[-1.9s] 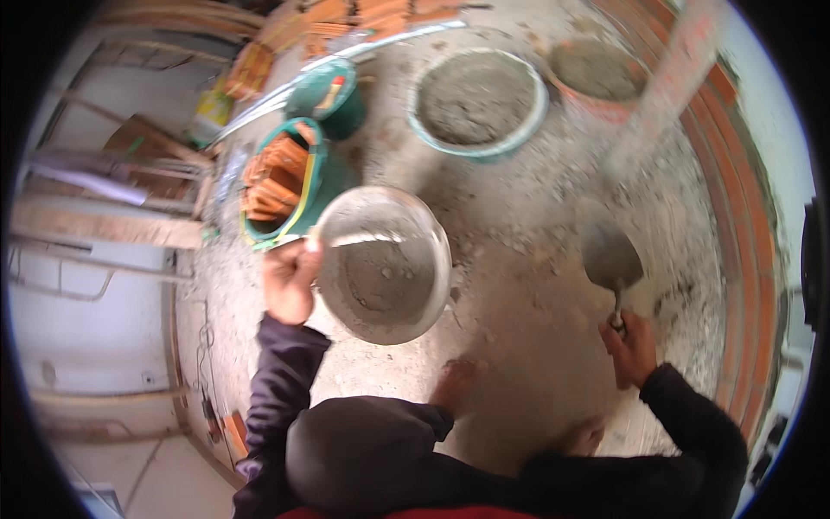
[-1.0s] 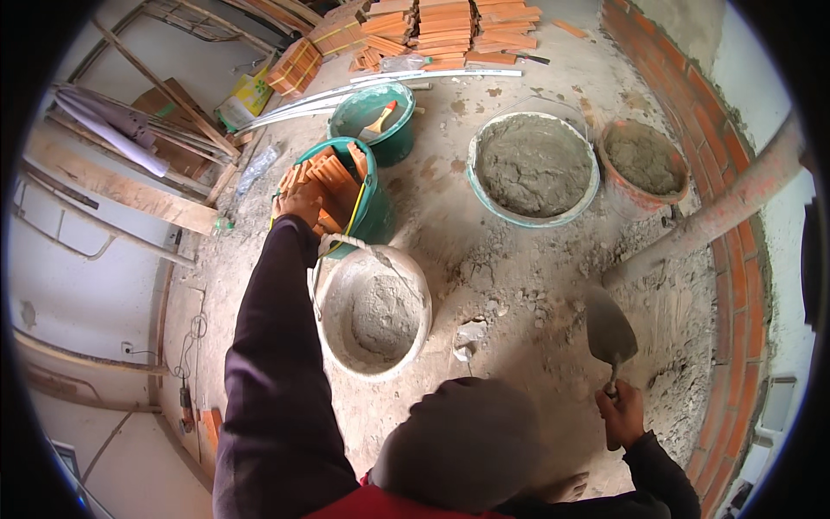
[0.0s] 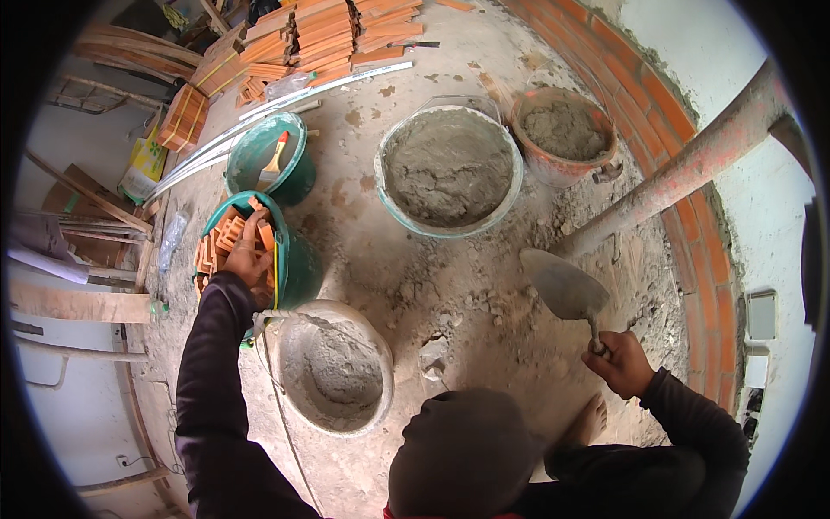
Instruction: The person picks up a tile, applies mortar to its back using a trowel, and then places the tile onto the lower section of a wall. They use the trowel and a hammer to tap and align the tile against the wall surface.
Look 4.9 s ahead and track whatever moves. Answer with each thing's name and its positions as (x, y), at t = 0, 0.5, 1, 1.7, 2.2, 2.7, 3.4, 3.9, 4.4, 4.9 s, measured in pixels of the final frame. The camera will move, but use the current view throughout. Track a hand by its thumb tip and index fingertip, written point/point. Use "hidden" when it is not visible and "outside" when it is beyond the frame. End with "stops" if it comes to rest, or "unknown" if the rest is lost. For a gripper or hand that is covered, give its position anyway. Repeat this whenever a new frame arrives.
metal trowel with wooden handle: (572, 292) (572, 289) (557, 202) (473, 165) (466, 192) (466, 199) (463, 185) (482, 187) (493, 152) (492, 181)
ribbed terracotta tile: (263, 234) (259, 232) (174, 227) (464, 314) (462, 302) (463, 303) (455, 303) stops
left hand: (267, 254)/(263, 212) (271, 249)/(258, 232) (172, 217)/(133, 207) (416, 295)/(452, 286) (419, 289)/(457, 278) (422, 292)/(460, 280) (415, 294)/(446, 278) stops
right hand: (586, 358)/(601, 361) (588, 352)/(603, 354) (596, 269)/(610, 267) (520, 171)/(522, 171) (495, 198)/(511, 188) (497, 196)/(523, 198) (501, 186)/(507, 175) (519, 172)/(534, 170) (529, 134)/(529, 129) (521, 159)/(527, 150)

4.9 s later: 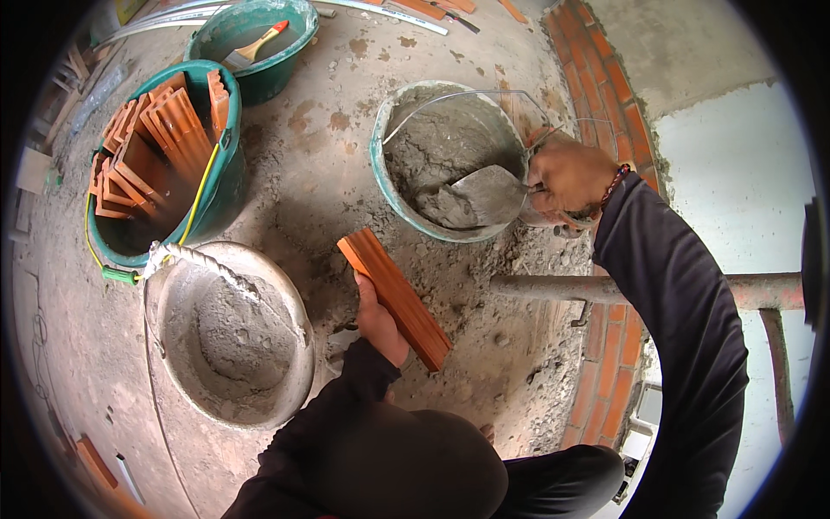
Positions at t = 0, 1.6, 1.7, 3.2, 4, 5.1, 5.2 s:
metal trowel with wooden handle: (497, 195) (492, 292) (492, 292) (523, 278) (496, 335) (510, 318) (508, 325)
ribbed terracotta tile: (394, 300) (433, 299) (433, 299) (444, 318) (446, 325) (419, 304) (420, 306)
left hand: (357, 275)/(394, 268) (389, 281)/(440, 284) (389, 281)/(440, 284) (404, 280)/(450, 275) (404, 274)/(451, 269) (380, 270)/(417, 261) (385, 273)/(421, 265)
right hand: (541, 193)/(548, 187) (503, 388)/(515, 361) (503, 388)/(515, 360) (531, 363)/(539, 347) (518, 384)/(525, 373) (569, 373)/(578, 370) (574, 370)/(579, 371)

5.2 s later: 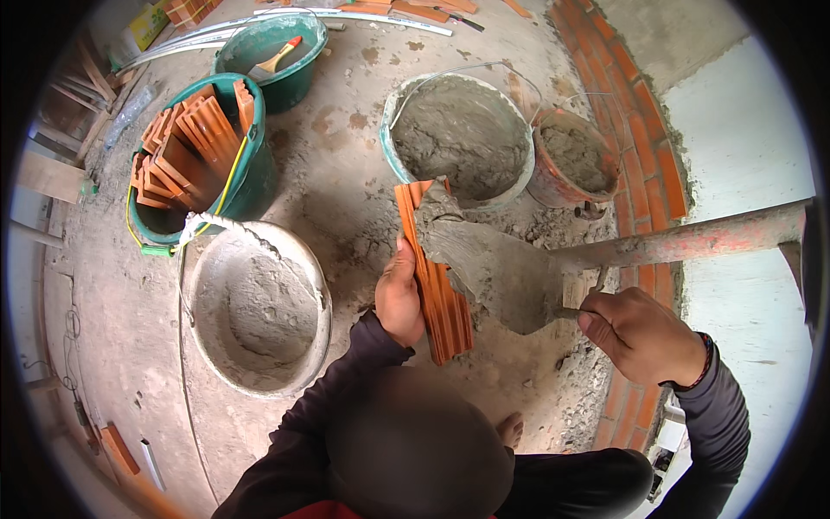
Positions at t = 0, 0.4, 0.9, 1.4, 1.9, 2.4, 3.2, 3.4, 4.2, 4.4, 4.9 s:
metal trowel with wooden handle: (514, 280) (513, 287) (514, 298) (506, 126) (500, 121) (515, 126) (544, 258) (541, 219) (491, 194) (319, 281) (252, 279)
ribbed terracotta tile: (433, 272) (437, 274) (435, 279) (417, 279) (416, 280) (422, 285) (427, 286) (430, 286) (448, 297) (457, 329) (471, 350)
left hand: (397, 241)/(433, 234) (399, 243)/(434, 238) (394, 242)/(434, 238) (377, 253)/(408, 241) (379, 256)/(407, 244) (384, 259)/(415, 247) (389, 258)/(421, 245) (390, 259)/(421, 245) (412, 265)/(444, 266) (424, 274)/(452, 274) (436, 294)/(455, 298)
right hand: (585, 323)/(594, 329) (589, 330)/(597, 340) (588, 331)/(592, 337) (548, 158)/(555, 156) (557, 143)/(556, 141) (563, 144)/(566, 143) (567, 322)/(566, 312) (558, 292)/(557, 297) (536, 283)/(545, 273) (412, 314)/(428, 295) (283, 291)/(292, 291)

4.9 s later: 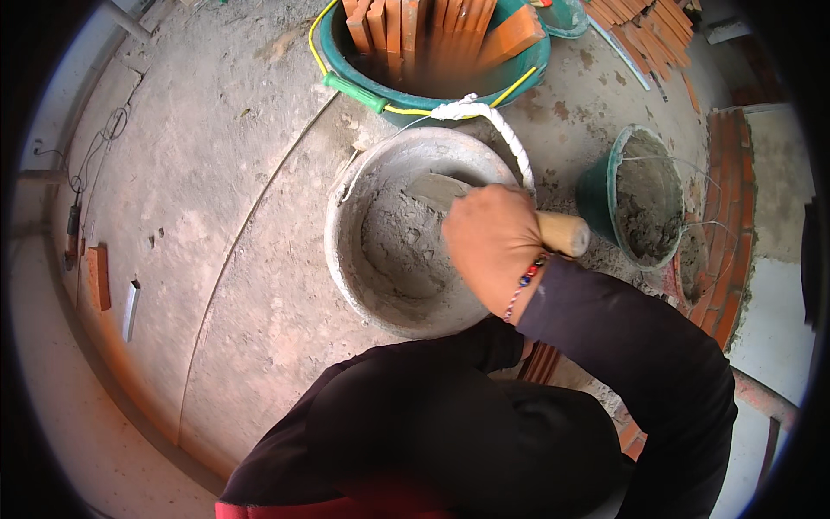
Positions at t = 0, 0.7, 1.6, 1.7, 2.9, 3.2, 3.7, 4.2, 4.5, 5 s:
metal trowel with wooden handle: (444, 195) (442, 233) (494, 282) (510, 290) (698, 241) (705, 231) (463, 222) (429, 258) (422, 270) (551, 281)
ribbed terracotta tile: (541, 359) (542, 353) (543, 329) (545, 327) (540, 323) (545, 326) (536, 371) (546, 358) (545, 343) (539, 333)
left hand: (544, 298)/(551, 308) (543, 299)/(546, 306) (539, 290)/(548, 296) (538, 289)/(549, 295) (535, 290)/(552, 301) (543, 292)/(559, 306) (555, 293)/(567, 305) (557, 295)/(563, 303) (549, 295)/(553, 300) (537, 292)/(547, 292)
right hand: (478, 231)/(483, 235) (470, 263)/(478, 265) (564, 318)/(565, 321) (582, 328)/(581, 333) (697, 275)/(703, 278) (720, 298)/(725, 293) (500, 265)/(510, 267) (467, 284)/(471, 284) (477, 278)/(502, 284) (627, 334)/(623, 346)

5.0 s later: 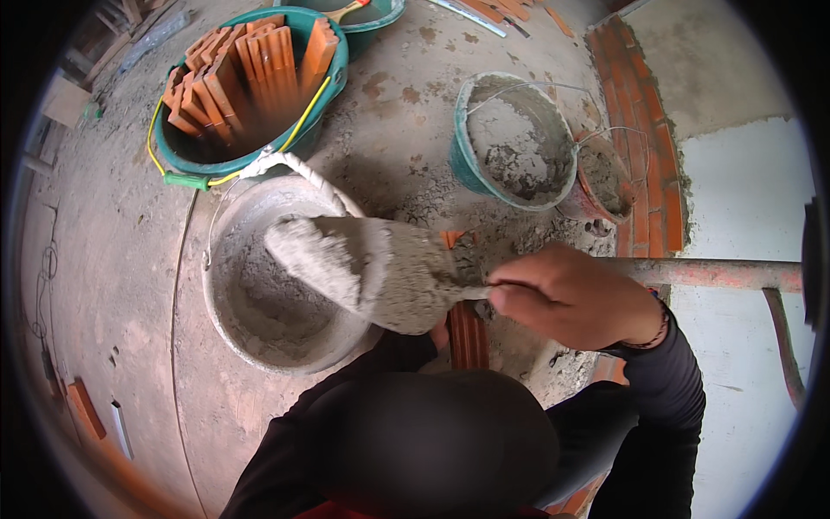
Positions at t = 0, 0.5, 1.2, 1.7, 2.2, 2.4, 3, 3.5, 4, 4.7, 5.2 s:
metal trowel with wooden handle: (392, 275) (574, 172) (564, 164) (588, 176) (572, 149) (571, 152) (570, 163) (575, 162) (569, 160) (561, 161) (560, 147)
ribbed terracotta tile: (466, 315) (461, 301) (454, 296) (454, 290) (458, 295) (453, 295) (455, 292) (453, 291) (451, 287) stops
left hand: (445, 279)/(458, 274) (435, 269)/(459, 271) (427, 265)/(453, 265) (424, 263)/(451, 264) (429, 263)/(457, 262) (428, 264)/(454, 264) (426, 262)/(451, 260) (426, 262)/(452, 260) (422, 260)/(449, 257) (421, 258)/(448, 255) (419, 255)/(445, 252)
right hand: (502, 295)/(514, 306) (603, 204)/(603, 209) (600, 203)/(606, 199) (624, 194)/(635, 195) (606, 173)/(615, 171) (617, 186)/(624, 183) (609, 188)/(611, 188) (621, 186)/(624, 187) (614, 177)/(615, 176) (610, 169)/(613, 172) (602, 177)/(604, 175)

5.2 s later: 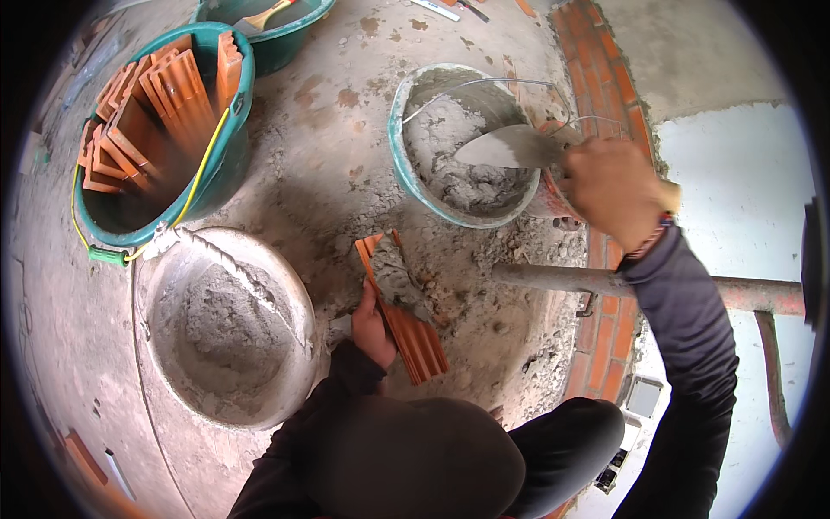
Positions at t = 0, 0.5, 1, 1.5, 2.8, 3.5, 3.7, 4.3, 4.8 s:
metal trowel with wooden handle: (516, 148) (512, 177) (519, 155) (503, 174) (495, 184) (511, 170) (506, 149) (519, 160) (500, 177)
ribbed terracotta tile: (401, 308) (400, 307) (398, 307) (397, 301) (393, 299) stops
left hand: (365, 282)/(394, 273) (364, 282)/(391, 272) (362, 278)/(391, 269) (361, 278)/(390, 266) (353, 276)/(384, 265) (348, 277)/(377, 265) (347, 276)/(377, 264) (350, 275)/(382, 261) (354, 274)/(384, 261)
right hand: (568, 183)/(572, 178) (570, 188)/(573, 182) (579, 191)/(580, 178) (567, 192)/(577, 185) (547, 209)/(554, 196) (555, 197)/(558, 196) (566, 198)/(567, 187) (566, 165)/(577, 164) (564, 196)/(570, 184)

